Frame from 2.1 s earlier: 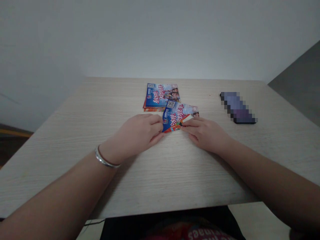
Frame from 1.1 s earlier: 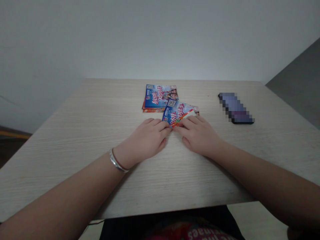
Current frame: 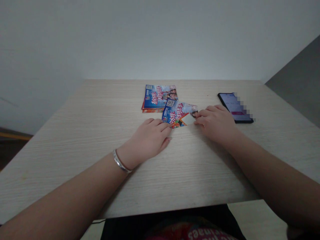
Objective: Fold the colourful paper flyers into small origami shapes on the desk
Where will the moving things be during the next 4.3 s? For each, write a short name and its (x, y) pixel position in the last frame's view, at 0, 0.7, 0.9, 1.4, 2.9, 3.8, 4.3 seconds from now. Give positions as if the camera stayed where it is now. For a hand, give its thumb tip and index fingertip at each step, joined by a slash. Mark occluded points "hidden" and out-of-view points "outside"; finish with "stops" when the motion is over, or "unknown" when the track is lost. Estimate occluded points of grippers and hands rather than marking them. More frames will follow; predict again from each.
colourful square paper flyer: (178, 114) (181, 114) (181, 114) (183, 114) (182, 116) (176, 126) (177, 138)
left hand: (170, 139)/(169, 133) (170, 137)/(173, 131) (167, 135)/(167, 133) (169, 138)/(169, 133) (166, 138)/(167, 133) (175, 144)/(175, 135) (168, 134)/(166, 129)
right hand: (198, 121)/(196, 125) (188, 132)/(177, 129) (188, 132)/(178, 128) (183, 134)/(174, 130) (209, 123)/(200, 128) (184, 131)/(181, 127) (185, 132)/(176, 132)

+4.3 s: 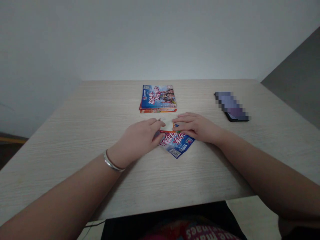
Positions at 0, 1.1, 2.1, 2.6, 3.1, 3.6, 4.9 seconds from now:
colourful square paper flyer: (174, 137) (173, 139) (169, 139) (168, 135) (168, 134) (165, 131) (163, 127)
left hand: (165, 134)/(163, 129) (166, 138)/(169, 127) (160, 138)/(164, 127) (159, 134)/(164, 124) (166, 160)/(167, 135) (164, 144)/(168, 136) (157, 130)/(156, 129)
right hand: (182, 131)/(173, 132) (187, 128)/(184, 129) (197, 132)/(194, 134) (193, 133)/(192, 130) (184, 136)/(181, 132) (184, 135)/(184, 136) (180, 133)/(175, 132)

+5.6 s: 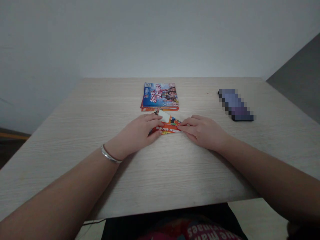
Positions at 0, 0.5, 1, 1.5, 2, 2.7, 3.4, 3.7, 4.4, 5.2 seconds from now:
colourful square paper flyer: (166, 124) (166, 123) (165, 122) (163, 122) (161, 121) (160, 121) (159, 121) (158, 120) stops
left hand: (162, 132)/(163, 126) (163, 133)/(164, 128) (162, 134)/(163, 127) (165, 134)/(170, 125) (164, 134)/(171, 125) (166, 135)/(170, 124) (168, 136)/(178, 127) (171, 139)/(176, 127) (174, 139)/(180, 125) (173, 139)/(179, 124)
right hand: (183, 131)/(178, 129) (185, 130)/(179, 128) (184, 129)/(179, 128) (184, 126)/(180, 126) (187, 126)/(186, 127) (186, 126)/(185, 127) (189, 124)/(186, 125) stops

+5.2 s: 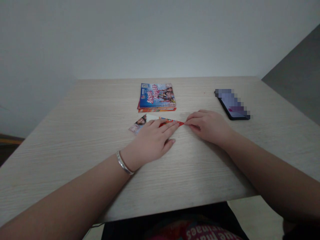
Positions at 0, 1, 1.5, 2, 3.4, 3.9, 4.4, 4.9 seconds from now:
colourful square paper flyer: (157, 121) (157, 120) (161, 121) (164, 116) (170, 119) (174, 120) stops
left hand: (175, 140)/(179, 125) (176, 141)/(181, 127) (172, 147)/(177, 129) (176, 143)/(180, 125) (173, 139)/(175, 128) (176, 149)/(182, 132) stops
right hand: (190, 125)/(185, 126) (188, 127)/(185, 127) (191, 127)/(188, 127) (188, 130)/(187, 128) (195, 124)/(192, 123) (184, 128)/(183, 113) (192, 122)/(191, 105) (201, 116)/(201, 99)

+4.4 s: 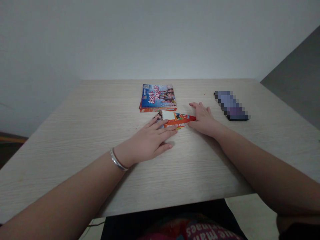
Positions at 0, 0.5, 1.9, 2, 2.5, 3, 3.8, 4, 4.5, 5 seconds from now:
colourful square paper flyer: (170, 121) (170, 121) (176, 145) (176, 145) (173, 141) (169, 138) (169, 137) (171, 133) (179, 131) (178, 128)
left hand: (172, 147)/(179, 132) (171, 147)/(178, 132) (169, 135)/(168, 122) (170, 136)/(168, 122) (169, 135)/(164, 121) (163, 131)/(158, 119) (171, 149)/(164, 117) (167, 138)/(166, 122) (163, 129)/(162, 130) (158, 127)/(161, 126)
right hand: (189, 123)/(188, 107) (198, 117)/(198, 101) (179, 130)/(172, 126) (179, 130)/(172, 127) (181, 131)/(175, 128) (188, 131)/(183, 134) (176, 137)/(176, 131) (183, 128)/(184, 129) (187, 123)/(185, 115) (192, 123)/(187, 122)

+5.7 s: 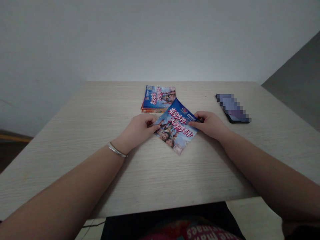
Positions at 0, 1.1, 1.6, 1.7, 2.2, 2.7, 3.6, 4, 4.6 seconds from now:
colourful square paper flyer: (177, 127) (177, 129) (176, 128) (176, 127) (174, 125) (169, 122) (162, 123) (161, 124) (160, 121)
left hand: (159, 125)/(153, 129) (156, 125)/(161, 120) (166, 144)/(168, 127) (166, 145)/(169, 131) (165, 140)/(171, 135) (167, 140)/(170, 133) (158, 126)/(158, 129) (155, 130)/(156, 127) (161, 137)/(168, 132)
right hand: (188, 124)/(190, 125) (191, 125)/(187, 122) (196, 120)/(192, 118) (195, 123)/(191, 121) (190, 133)/(185, 125) (182, 136)/(182, 134) (176, 135)/(173, 134) (174, 138)/(170, 137) (179, 131)/(177, 129)

